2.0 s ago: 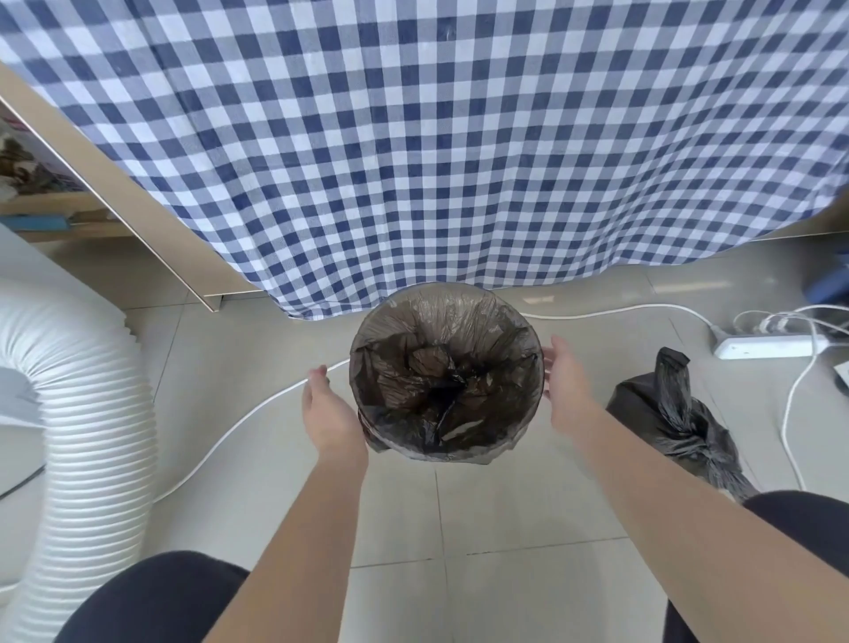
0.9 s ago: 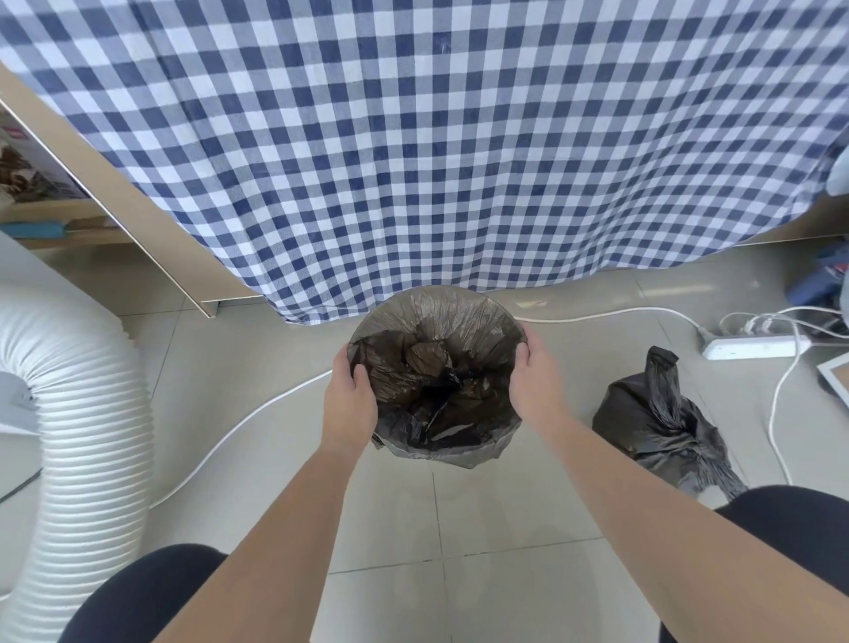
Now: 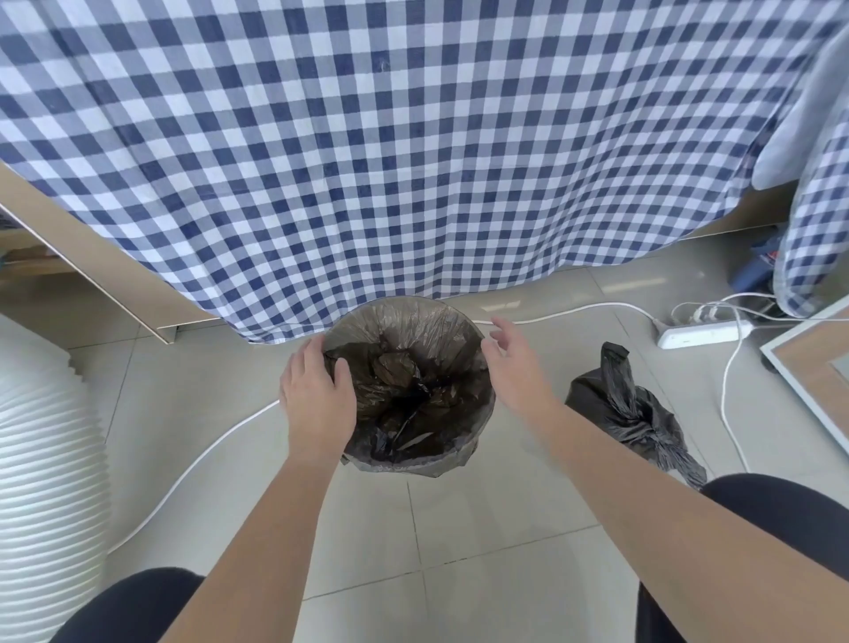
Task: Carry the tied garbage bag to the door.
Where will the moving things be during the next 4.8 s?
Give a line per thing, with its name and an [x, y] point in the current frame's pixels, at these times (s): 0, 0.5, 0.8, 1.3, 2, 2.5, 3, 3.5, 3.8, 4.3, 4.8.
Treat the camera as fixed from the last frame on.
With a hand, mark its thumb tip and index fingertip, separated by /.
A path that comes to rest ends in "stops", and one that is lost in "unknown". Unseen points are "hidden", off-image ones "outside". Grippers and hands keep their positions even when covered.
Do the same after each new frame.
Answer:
tied black garbage bag: [630, 416] [630, 416] [630, 416] [643, 434] [624, 438] [684, 367] hidden hidden hidden hidden hidden
left hand: [336, 360]/[321, 339] [550, 326]/[553, 292] [624, 377]/[634, 332] [641, 421]/[662, 386] [612, 406]/[607, 411] [656, 322]/[652, 336] unknown
right hand: [487, 340]/[491, 320] [634, 341]/[625, 320] [698, 396]/[686, 369] [653, 458]/[663, 412] [668, 435]/[651, 434] [746, 353]/[717, 339] unknown

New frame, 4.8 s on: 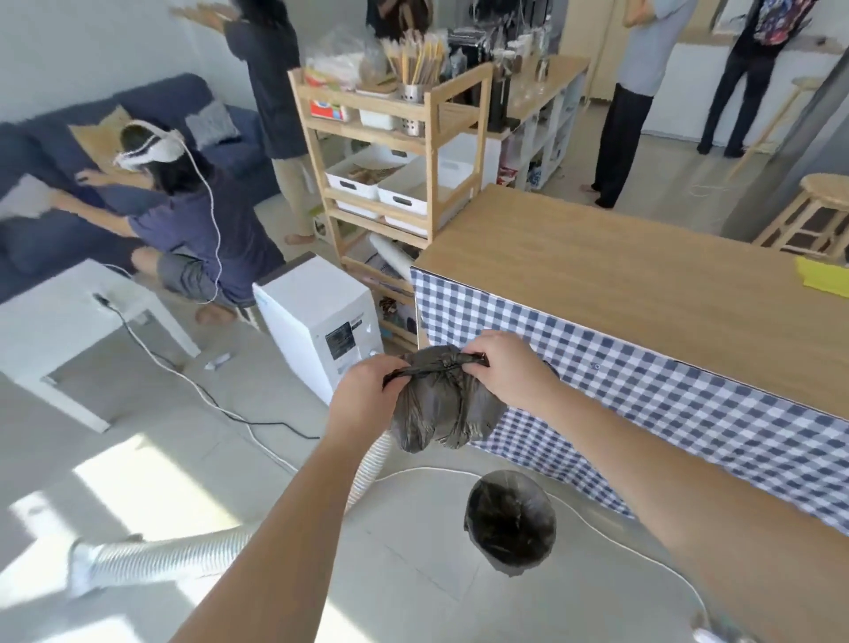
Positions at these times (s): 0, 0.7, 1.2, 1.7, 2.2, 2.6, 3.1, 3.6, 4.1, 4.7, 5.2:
tied black garbage bag: [444, 398] [148, 527] outside outside hidden hidden hidden hidden hidden hidden hidden
left hand: [400, 375]/[411, 372] [51, 544]/[75, 529] outside outside unknown
right hand: [465, 365]/[463, 362] [155, 476]/[158, 473] outside outside unknown

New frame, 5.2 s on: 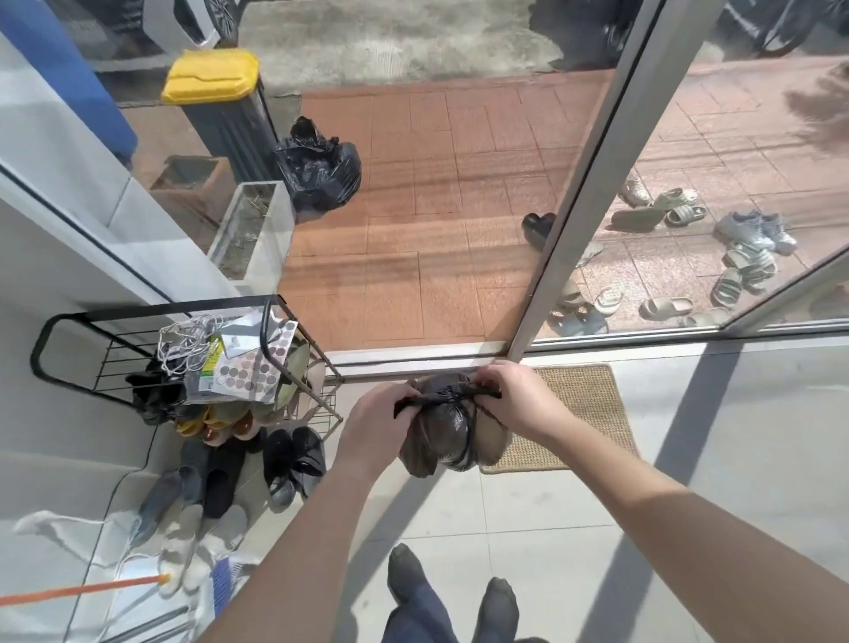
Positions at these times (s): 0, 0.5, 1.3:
tied black garbage bag: [451, 423] [426, 388] [425, 406]
left hand: [412, 404]/[424, 401] [401, 375]/[407, 370] [409, 402]/[413, 398]
right hand: [480, 399]/[473, 388] [446, 372]/[444, 367] [440, 397]/[437, 394]

